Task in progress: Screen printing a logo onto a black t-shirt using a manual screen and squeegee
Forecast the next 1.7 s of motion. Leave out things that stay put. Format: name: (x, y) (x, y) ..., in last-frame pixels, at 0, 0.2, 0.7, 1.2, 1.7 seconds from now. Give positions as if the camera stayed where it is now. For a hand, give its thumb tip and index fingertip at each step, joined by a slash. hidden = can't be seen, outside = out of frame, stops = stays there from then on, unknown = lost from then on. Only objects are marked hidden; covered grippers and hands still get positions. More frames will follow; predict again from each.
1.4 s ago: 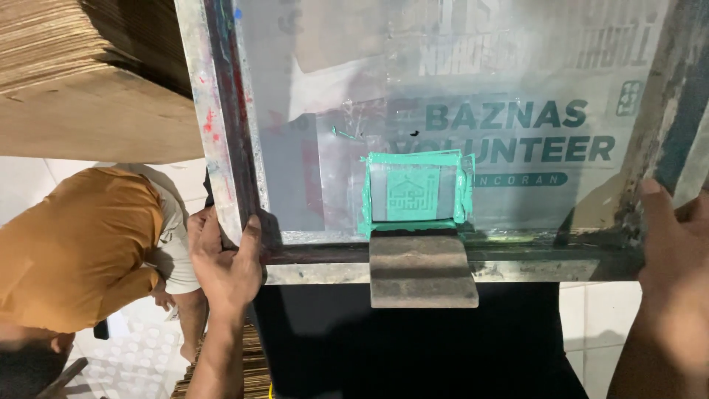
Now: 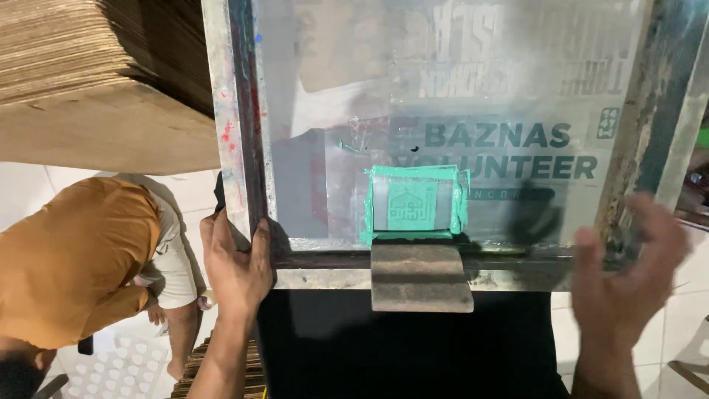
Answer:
small wooden squeegee: (420, 277) (416, 275) (418, 271) (418, 271) (418, 247)
right hand: (579, 235)/(629, 205) (417, 329)/(424, 275) (430, 301)/(417, 268) (430, 303)/(420, 267) (450, 264)/(429, 241)

